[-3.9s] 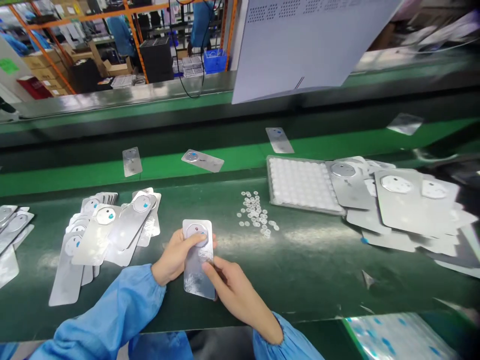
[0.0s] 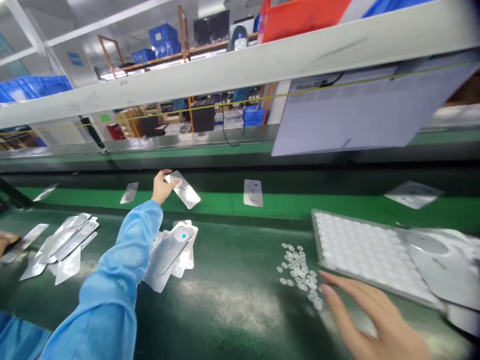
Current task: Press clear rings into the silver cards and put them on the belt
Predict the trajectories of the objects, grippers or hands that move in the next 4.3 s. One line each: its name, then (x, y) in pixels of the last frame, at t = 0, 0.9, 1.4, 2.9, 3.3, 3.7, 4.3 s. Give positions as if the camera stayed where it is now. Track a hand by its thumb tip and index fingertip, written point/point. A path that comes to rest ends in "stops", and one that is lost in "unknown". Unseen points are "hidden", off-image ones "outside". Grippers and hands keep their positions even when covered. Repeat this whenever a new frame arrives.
silver card: (183, 189) (235, 302) (236, 309) (237, 310) stops
small clear ring: hidden hidden hidden hidden (307, 302) (311, 293) (258, 298)
left hand: (185, 178)/(178, 171) (251, 280)/(248, 285) (246, 277)/(259, 284) (251, 280)/(250, 283) (250, 278)/(247, 269) unknown

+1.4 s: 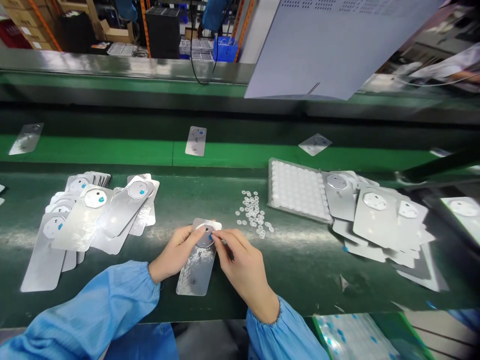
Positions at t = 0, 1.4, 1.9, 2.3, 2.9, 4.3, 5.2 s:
small clear ring: hidden hidden (254, 234) (261, 228) (218, 243) (212, 238) hidden
left hand: (209, 227)/(219, 230) (213, 228)/(210, 229) (212, 227)/(208, 217) unknown
right hand: (217, 238)/(212, 236) (276, 247)/(270, 243) (259, 229)/(258, 238) (260, 225)/(257, 237) (217, 241)/(216, 248) (214, 239)/(212, 249) (231, 232)/(222, 242)

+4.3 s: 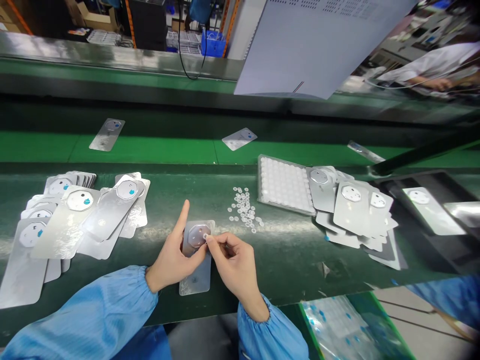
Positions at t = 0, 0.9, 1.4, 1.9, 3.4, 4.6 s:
silver card: (197, 258) (194, 259) (143, 126) (42, 97) stops
silver card: (107, 134) (107, 134) (107, 134) hidden (194, 256) (201, 258)
left hand: (208, 244)/(182, 201) (208, 232)/(202, 223) (137, 108)/(141, 111) unknown
right hand: (208, 237)/(206, 247) (225, 230)/(215, 239) (223, 230)/(214, 238) (218, 231)/(208, 238) (209, 231)/(204, 232) (210, 245)/(205, 236)

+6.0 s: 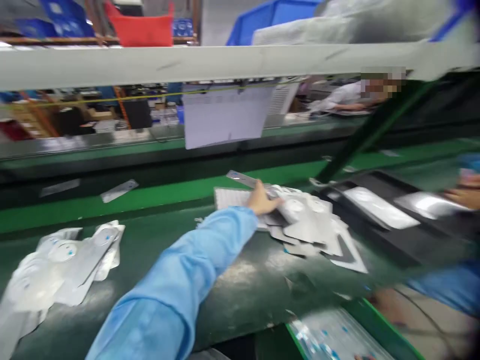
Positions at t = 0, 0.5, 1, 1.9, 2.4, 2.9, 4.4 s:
silver card: (273, 207) (262, 185) (262, 185) (255, 182) (265, 171) (340, 194) hidden
silver card: (119, 190) (103, 192) (107, 189) (156, 256) (160, 250) (164, 246) (146, 261)
left hand: (281, 199)/(259, 180) (140, 186)/(133, 178) (125, 182)/(117, 186) (165, 236)/(163, 233) unknown

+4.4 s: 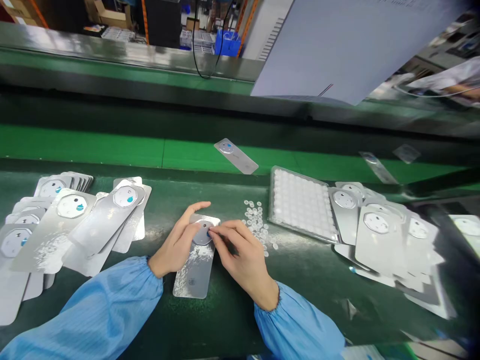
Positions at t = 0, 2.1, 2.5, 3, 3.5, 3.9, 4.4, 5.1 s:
silver card: (196, 258) hidden (205, 261) (201, 265) stops
small clear ring: hidden (271, 238) (225, 243) (221, 243) stops
right hand: (216, 233)/(208, 231) (274, 239)/(274, 244) (236, 245)/(225, 248) (223, 244)/(219, 246) (221, 246)/(222, 251) (220, 239)/(218, 242) (218, 236)/(218, 244) (220, 243)/(220, 250)

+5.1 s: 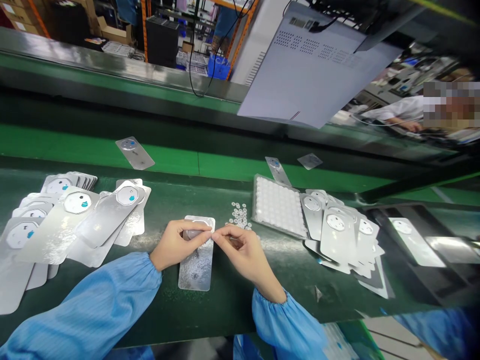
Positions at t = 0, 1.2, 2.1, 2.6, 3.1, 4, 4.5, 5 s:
silver card: (197, 254) (202, 253) (204, 258) (214, 246) (216, 239) (214, 236) (217, 237) (208, 266)
left hand: (210, 235)/(212, 231) (210, 231)/(196, 201) (210, 239)/(208, 238) (211, 231)/(207, 224) (212, 241)/(216, 237) (209, 228)/(213, 223) (209, 228)/(210, 217) (205, 235)/(214, 236)
right hand: (213, 234)/(212, 242) (209, 231)/(211, 237) (207, 240)/(213, 246) (212, 231)/(212, 235) (215, 238)/(213, 241) (217, 236)/(204, 228) (216, 230)/(215, 233) (211, 242)/(211, 245)

